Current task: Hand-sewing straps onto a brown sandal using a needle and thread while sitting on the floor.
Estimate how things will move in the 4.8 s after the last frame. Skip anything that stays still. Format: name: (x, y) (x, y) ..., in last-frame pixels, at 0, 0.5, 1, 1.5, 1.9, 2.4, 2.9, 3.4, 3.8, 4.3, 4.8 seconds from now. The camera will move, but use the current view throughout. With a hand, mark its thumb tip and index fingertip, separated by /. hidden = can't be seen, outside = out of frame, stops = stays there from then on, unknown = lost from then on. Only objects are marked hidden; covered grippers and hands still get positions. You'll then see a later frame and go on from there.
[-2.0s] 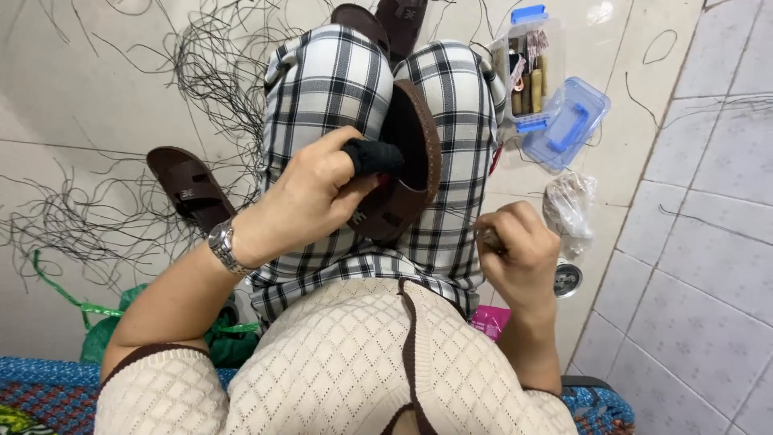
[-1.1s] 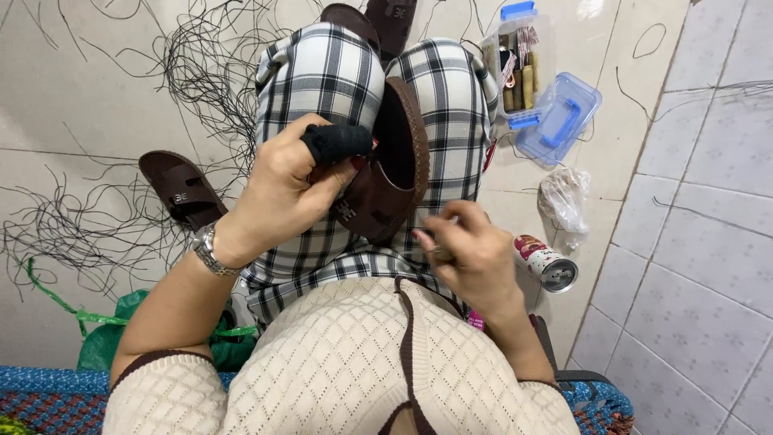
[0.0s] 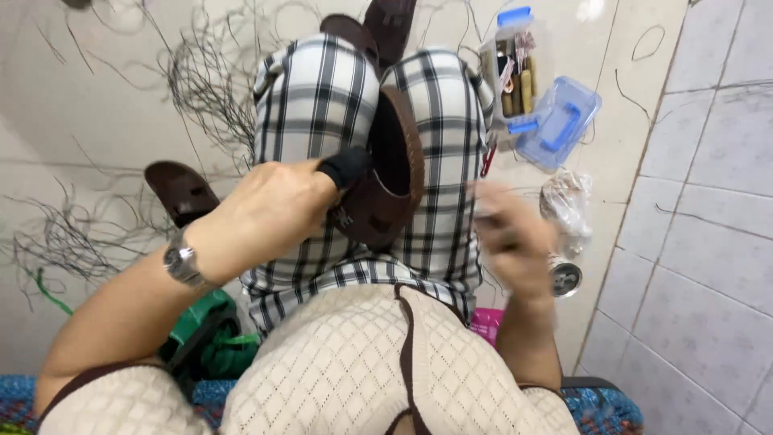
brown sandal: (386, 169) (386, 169) (386, 169) (386, 169) (384, 188) (385, 187) (381, 178) (393, 165) stops
wooden-handled sewing awl: (498, 224) (456, 232) (451, 228) (450, 224) (462, 232) (449, 233) (430, 222) (431, 221) (419, 218) (423, 222) (486, 245)
black sewing thread: (447, 187) (424, 213) (403, 190) (315, 155) hidden hidden hidden hidden hidden hidden (437, 222)
left hand: (315, 192)/(325, 198) (360, 170)/(348, 176) (376, 141)/(394, 162) (275, 88)/(248, 34) (409, 175)/(400, 148) (415, 175)/(391, 145) (414, 162)/(390, 130) (369, 197)/(349, 169) (373, 201)/(378, 204) (386, 203)/(360, 189) (359, 173)/(363, 111)
right hand: (476, 220)/(480, 191) (431, 218)/(427, 214) (421, 210)/(418, 217) (454, 241)/(422, 201) (462, 243)/(432, 199) (461, 250)/(432, 211) (431, 237)/(422, 205) (424, 247)/(445, 202) (418, 223)/(424, 205) (421, 230)/(427, 205) (438, 253)/(458, 221)

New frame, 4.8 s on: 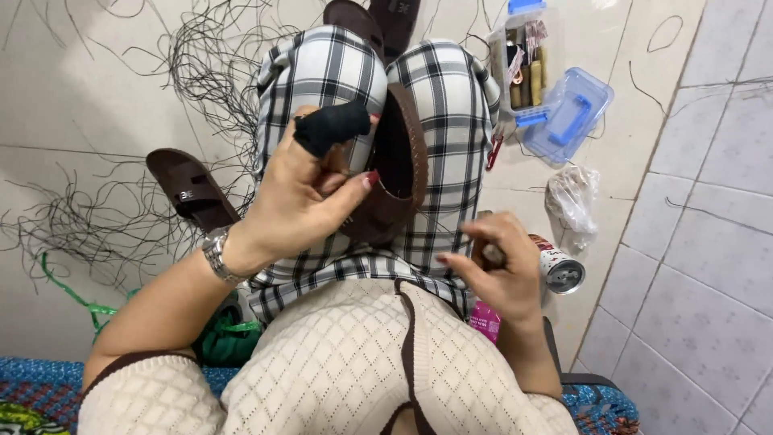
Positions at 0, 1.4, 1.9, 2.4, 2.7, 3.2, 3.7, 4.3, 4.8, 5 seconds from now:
wooden-handled sewing awl: (489, 253) (464, 240) (477, 226) (457, 223) (461, 221) (457, 222) (440, 221) (433, 229) stops
black sewing thread: (441, 230) (429, 214) (430, 207) (332, 144) hidden hidden hidden hidden (393, 209) (396, 186)
left hand: (363, 179)/(370, 117) (344, 204)/(362, 193) (394, 150)/(417, 163) (284, 75)/(255, 52) (401, 159)/(368, 144) (423, 160)/(406, 129) (427, 162)/(399, 130) (369, 175)/(353, 159) (361, 223)/(395, 200) (382, 182)/(387, 174)
right hand: (441, 259)/(462, 228) (434, 230)/(439, 208) (441, 209)/(442, 218) (454, 230)/(431, 197) (453, 224)/(428, 193) (450, 241)/(436, 198) (439, 233)/(437, 204) (430, 236)/(435, 213) (411, 223)/(427, 203) (412, 223)/(425, 206)

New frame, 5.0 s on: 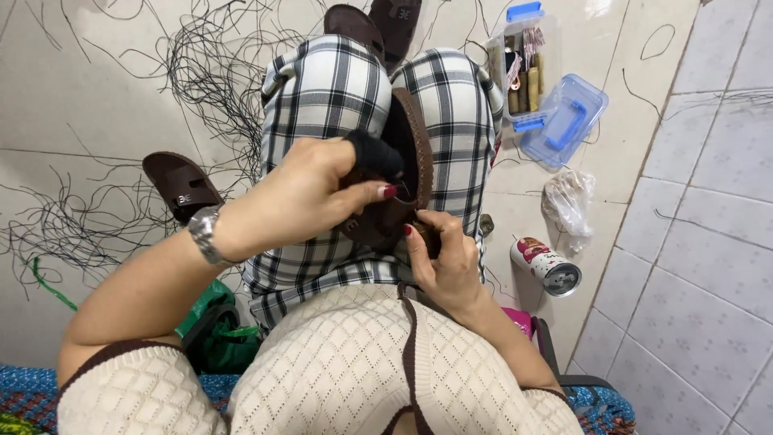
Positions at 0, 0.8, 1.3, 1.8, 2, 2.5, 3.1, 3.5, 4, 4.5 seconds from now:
brown sandal: (403, 169) (403, 169) (403, 169) (403, 169) (403, 169) (403, 169) (403, 169) (393, 190) (394, 189) (388, 177)
wooden-handled sewing awl: (428, 234) (488, 258) (437, 245) outside (503, 226) (461, 242) (465, 225) (469, 227) (462, 230) (442, 218)
black sewing thread: (399, 193) (442, 227) (414, 230) (315, 155) (462, 202) (427, 217) (336, 146) hidden hidden hidden
left hand: (384, 190)/(389, 181) (355, 163)/(375, 151) (369, 187)/(357, 199) (221, 107)/(209, 86) (337, 191)/(341, 192) (383, 171)/(409, 174) (285, 72)/(227, 99) (412, 173)/(400, 155) (424, 175)/(401, 148) (418, 162)/(396, 134)
right hand: (412, 229)/(426, 212) (455, 260)/(464, 232) (436, 234)/(431, 221) (762, 265)/outside (507, 220)/(510, 189) (435, 222)/(431, 227) (454, 234)/(436, 200) (465, 231)/(434, 196) (462, 241)/(441, 206) (442, 229)/(430, 205)

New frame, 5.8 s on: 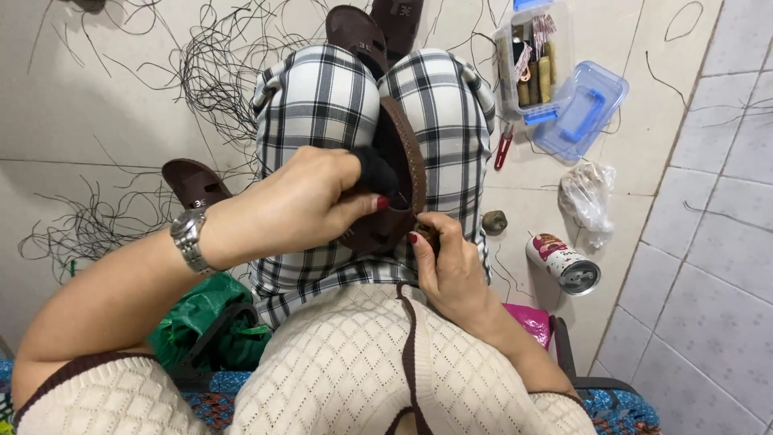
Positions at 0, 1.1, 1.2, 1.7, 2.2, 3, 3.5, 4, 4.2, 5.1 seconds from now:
brown sandal: (399, 175) (399, 175) (399, 175) (399, 175) (399, 175) (399, 175) (399, 175) (399, 175) (399, 175) (382, 196)
wooden-handled sewing awl: (426, 232) (426, 234) (426, 235) (500, 258) (481, 231) (514, 228) (470, 225) (456, 227) (457, 225) (428, 227)
black sewing thread: (396, 203) (400, 205) (399, 210) (436, 243) (437, 213) (451, 209) (422, 213) (312, 140) hidden hidden
left hand: (372, 205)/(359, 203) (380, 201)/(367, 199) (380, 207)/(367, 203) (350, 182)/(359, 145) (363, 209)/(369, 180) (336, 202)/(345, 197) (372, 203)/(388, 214) (258, 82)/(229, 54) (358, 146)/(314, 145) (391, 184)/(369, 149)
right hand: (417, 235)/(428, 213) (415, 238)/(419, 217) (416, 240)/(421, 218) (459, 268)/(468, 242) (480, 244)/(457, 226) (510, 215)/(520, 189) (436, 215)/(440, 219) (452, 237)/(424, 204) (452, 235)/(420, 203) (423, 235)/(430, 205)

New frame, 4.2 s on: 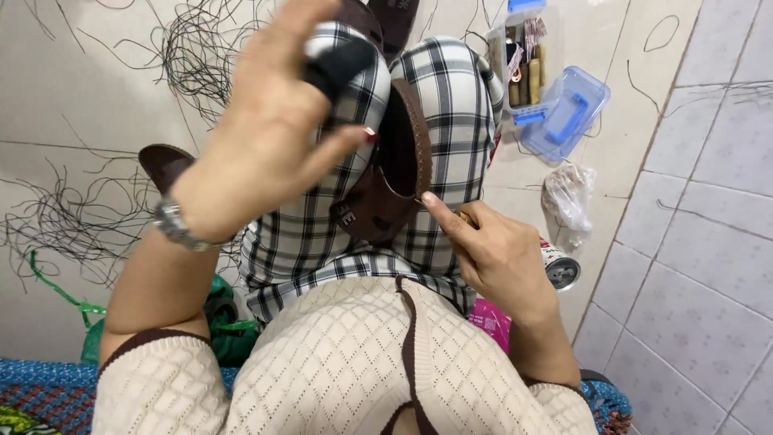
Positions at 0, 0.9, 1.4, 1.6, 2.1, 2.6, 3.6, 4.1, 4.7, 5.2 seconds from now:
brown sandal: (390, 166) (390, 184) (396, 166) stops
wooden-handled sewing awl: (461, 217) (433, 218) (427, 223) (427, 225) (484, 241) (452, 228) (512, 262) (518, 211) outside (477, 218)
black sewing thread: hidden hidden (398, 202) (400, 190) (366, 158) (381, 174) (458, 224) (459, 208) (310, 135) (430, 208)
left hand: (368, 132)/(323, 129) (398, 173)/(377, 136) (369, 210)/(393, 201) (379, 185)/(373, 182) (330, 124)/(337, 114) (340, 157)/(328, 170) (370, 179)/(379, 178) (358, 193)/(369, 182) (115, 29)/(78, 20) (353, 221)/(342, 234)
right hand: (455, 227)/(426, 193) (427, 227)/(437, 195) (413, 221)/(427, 201) (414, 221)/(427, 205) (479, 244)/(475, 209) (449, 243)/(436, 197) (504, 264)/(492, 237) (502, 204)/(506, 198) outside (443, 215)/(444, 210)

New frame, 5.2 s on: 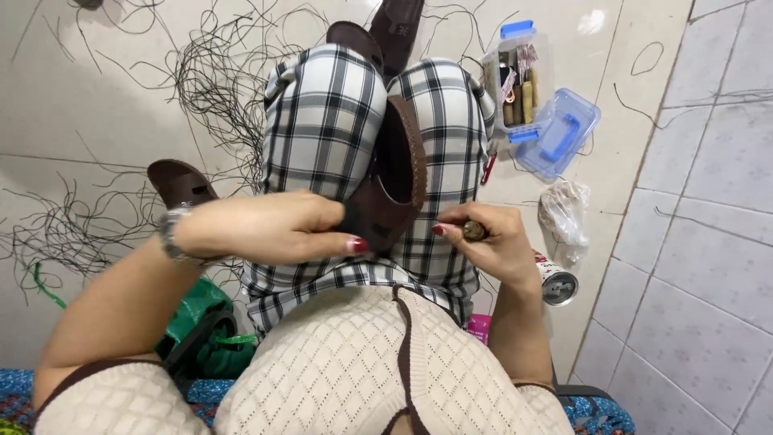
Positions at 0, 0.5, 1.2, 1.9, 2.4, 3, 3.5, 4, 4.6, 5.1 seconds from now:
brown sandal: (389, 176) (402, 175) (392, 172) (383, 206) (380, 204) (382, 197) (399, 171) stops
wooden-handled sewing awl: (471, 230) (428, 189) (445, 199) (456, 227) (447, 234) (418, 223) (423, 223) (424, 230) (446, 250) (446, 251)
black sewing thread: (425, 220) (380, 200) (355, 200) hidden hidden hidden (390, 216) (395, 210) (409, 225) (408, 241)
left hand: (351, 232)/(340, 245) (353, 213)/(347, 236) (294, 217)/(294, 207) (396, 189)/(381, 177) (403, 173)/(395, 161) (396, 170)/(388, 151) (362, 238)/(379, 226) (378, 210)/(368, 213) (364, 207)/(366, 203) (372, 217)/(365, 220)
right hand: (438, 227)/(439, 223) (412, 169)/(427, 116) (429, 199)/(432, 147) (451, 236)/(420, 210) (446, 245)/(418, 207) (418, 231)/(403, 208) (424, 231)/(422, 211) (418, 234)/(420, 215) (416, 247)/(415, 239) (446, 231)/(437, 222)

